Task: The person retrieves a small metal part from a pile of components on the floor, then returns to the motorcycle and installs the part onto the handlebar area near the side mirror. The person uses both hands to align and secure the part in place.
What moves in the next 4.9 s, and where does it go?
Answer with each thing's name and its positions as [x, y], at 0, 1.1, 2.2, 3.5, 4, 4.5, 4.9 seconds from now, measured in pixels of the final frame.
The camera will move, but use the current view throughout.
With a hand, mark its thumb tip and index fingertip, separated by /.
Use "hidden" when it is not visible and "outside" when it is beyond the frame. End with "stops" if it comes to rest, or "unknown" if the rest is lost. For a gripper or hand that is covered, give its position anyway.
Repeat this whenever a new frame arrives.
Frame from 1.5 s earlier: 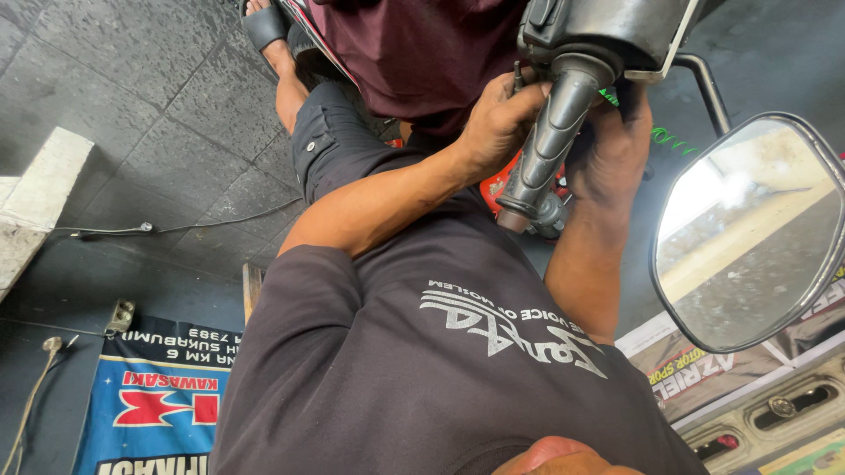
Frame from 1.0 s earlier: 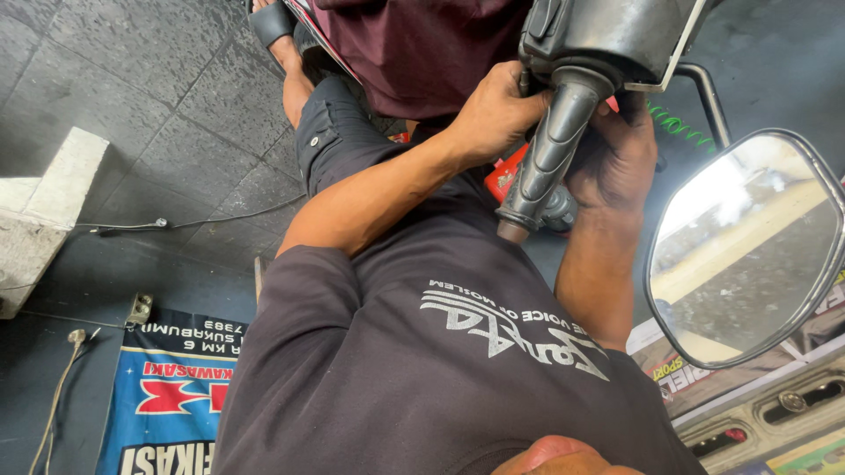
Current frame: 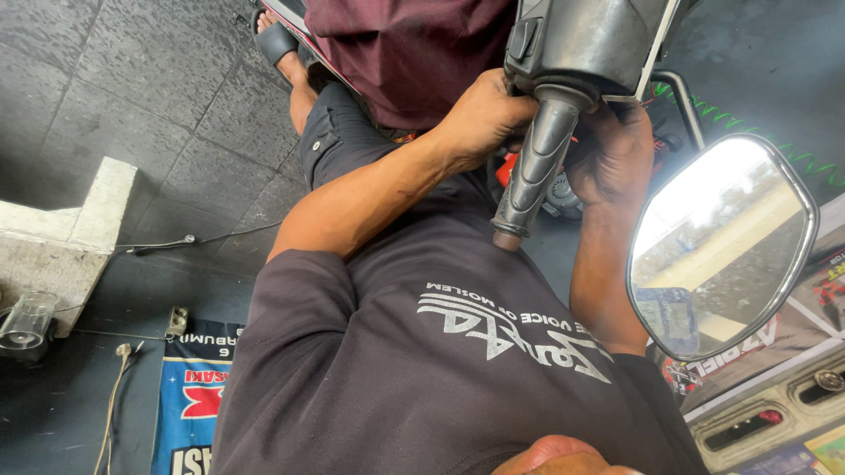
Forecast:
silver brake lever: hidden [557, 148] [552, 129] [454, 112] [473, 134] [493, 158] [509, 178]
left hand: [543, 110]/[556, 105] [538, 100]/[550, 99] [537, 75]/[541, 65] unknown
right hand: [592, 102]/[589, 79] [588, 100]/[589, 71] [576, 102]/[568, 66] [482, 74]/[457, 64] [543, 70]/[524, 61] [520, 104]/[546, 86] [531, 108]/[518, 87]

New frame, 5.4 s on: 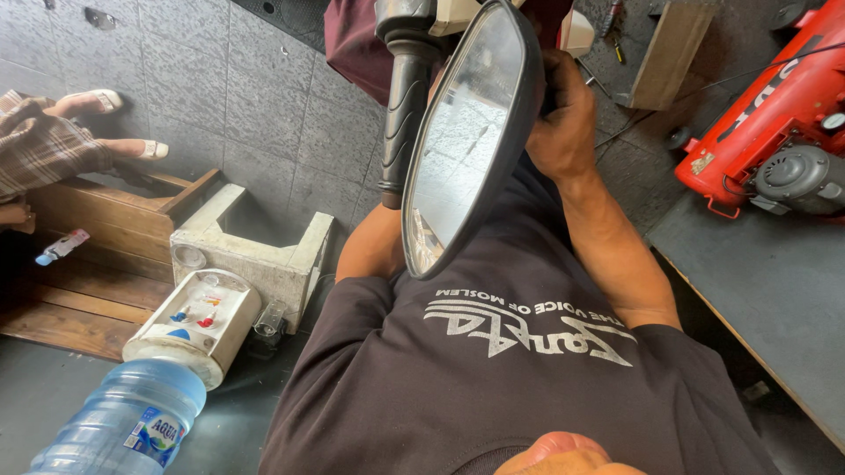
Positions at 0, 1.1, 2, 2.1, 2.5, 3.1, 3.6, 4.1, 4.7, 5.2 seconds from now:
silver brake lever: hidden hidden hidden hidden hidden hidden [496, 106] [485, 104] [486, 113] [486, 120]
small metal bracket: hidden hidden hidden hidden [546, 42] [540, 31] [531, 22] [514, 21] [469, 101] [499, 69]
right hand: [500, 94]/[521, 61] [533, 78]/[523, 45] [475, 101]/[509, 102] [474, 90]/[505, 88] [508, 41]/[510, 45] [499, 36]/[498, 47] [491, 31]/[487, 43] [471, 36]/[471, 42] [448, 113]/[450, 87] [478, 87]/[473, 82]

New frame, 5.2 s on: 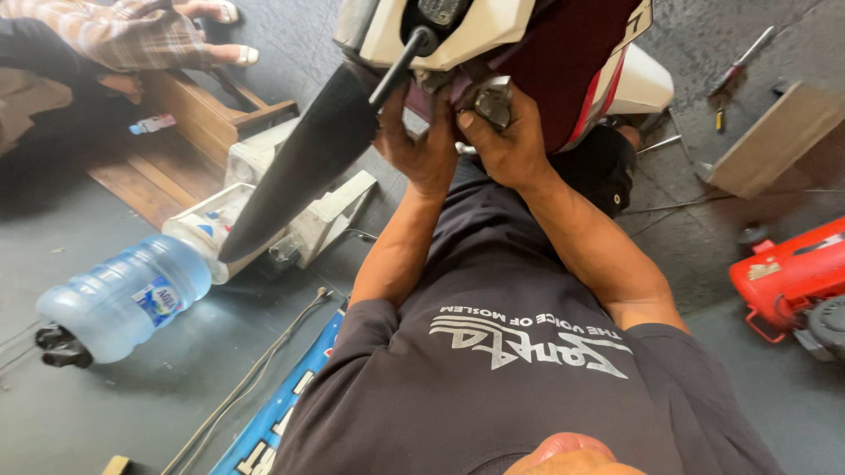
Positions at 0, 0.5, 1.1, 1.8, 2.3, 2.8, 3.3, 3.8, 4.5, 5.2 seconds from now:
silver brake lever: [465, 148] [501, 154] hidden hidden hidden hidden hidden [485, 126] [495, 139] [505, 153]
small metal bracket: [492, 104] [529, 98] hidden hidden hidden hidden hidden hidden hidden hidden
left hand: [445, 88]/[405, 75] [505, 58]/[477, 40] [502, 49]/[448, 53] [500, 45]/[425, 52] [503, 53]/[453, 64] [509, 55]/[463, 62] [487, 62]/[425, 61] [500, 56]/[435, 56] [491, 72]/[416, 54] [523, 64]/[475, 54]
right hand: [464, 115]/[466, 108] [495, 108]/[504, 109] [526, 139]/[547, 90] [551, 172]/[538, 144] [536, 174]/[561, 108] [508, 125]/[525, 64] [508, 145]/[520, 92] [503, 109]/[509, 63] [522, 117]/[523, 79] [550, 103]/[539, 76]

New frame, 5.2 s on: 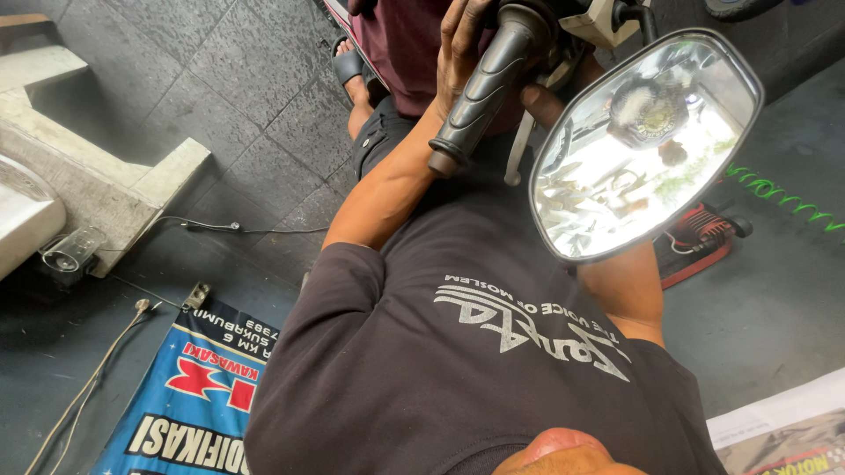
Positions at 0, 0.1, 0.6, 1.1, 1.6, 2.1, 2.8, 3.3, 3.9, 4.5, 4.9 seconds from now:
silver brake lever: [524, 132] [524, 132] [529, 122] [548, 124] [558, 162] [569, 202] [544, 155] [527, 123] [525, 124] [536, 118] [540, 119]
left hand: [539, 49]/[522, 30] [540, 49]/[522, 27] [544, 42]/[523, 19] [544, 48]/[546, 31] [556, 73]/[559, 61] [562, 95]/[566, 72] [552, 67]/[551, 47] [542, 51]/[537, 30] [542, 46]/[527, 13] [551, 45]/[541, 14] [556, 50]/[545, 21]
right hand: [590, 91]/[566, 65] [593, 88]/[567, 62] [596, 82]/[563, 64] [612, 70]/[568, 67] [637, 78]/[593, 65] [623, 85]/[580, 69] [612, 99]/[599, 88] [590, 101]/[596, 79] [546, 100]/[550, 89] [569, 90]/[573, 78] [566, 72]/[571, 65]

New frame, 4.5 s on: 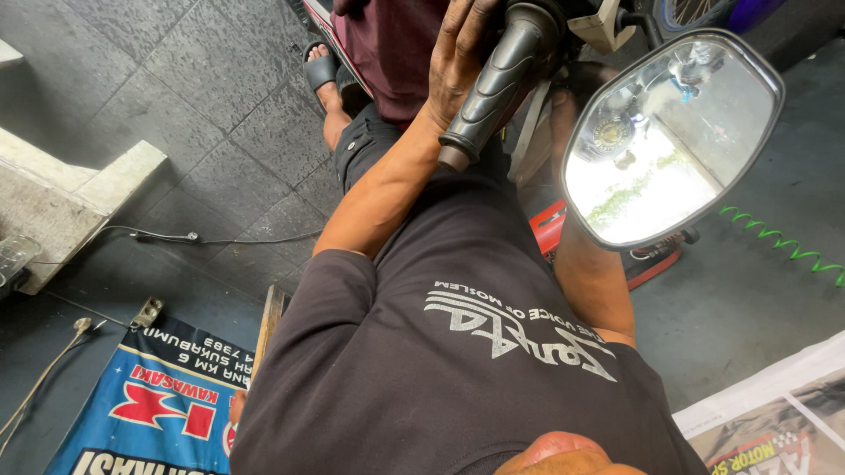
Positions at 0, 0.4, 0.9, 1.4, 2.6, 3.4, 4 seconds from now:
silver brake lever: [529, 121] [531, 123] [533, 123] [534, 124] [536, 127] [537, 127] [512, 129]
left hand: [537, 54]/[532, 22] [543, 59]/[536, 28] [546, 62]/[542, 34] [539, 53]/[535, 31] [542, 69]/[536, 38] [539, 61]/[545, 37] [521, 61]/[522, 37]
right hand: [563, 94]/[566, 83] [558, 78]/[562, 71] [551, 75]/[562, 70] [558, 80]/[564, 78] [554, 111]/[557, 74] [583, 81]/[555, 92] [550, 80]/[537, 86]

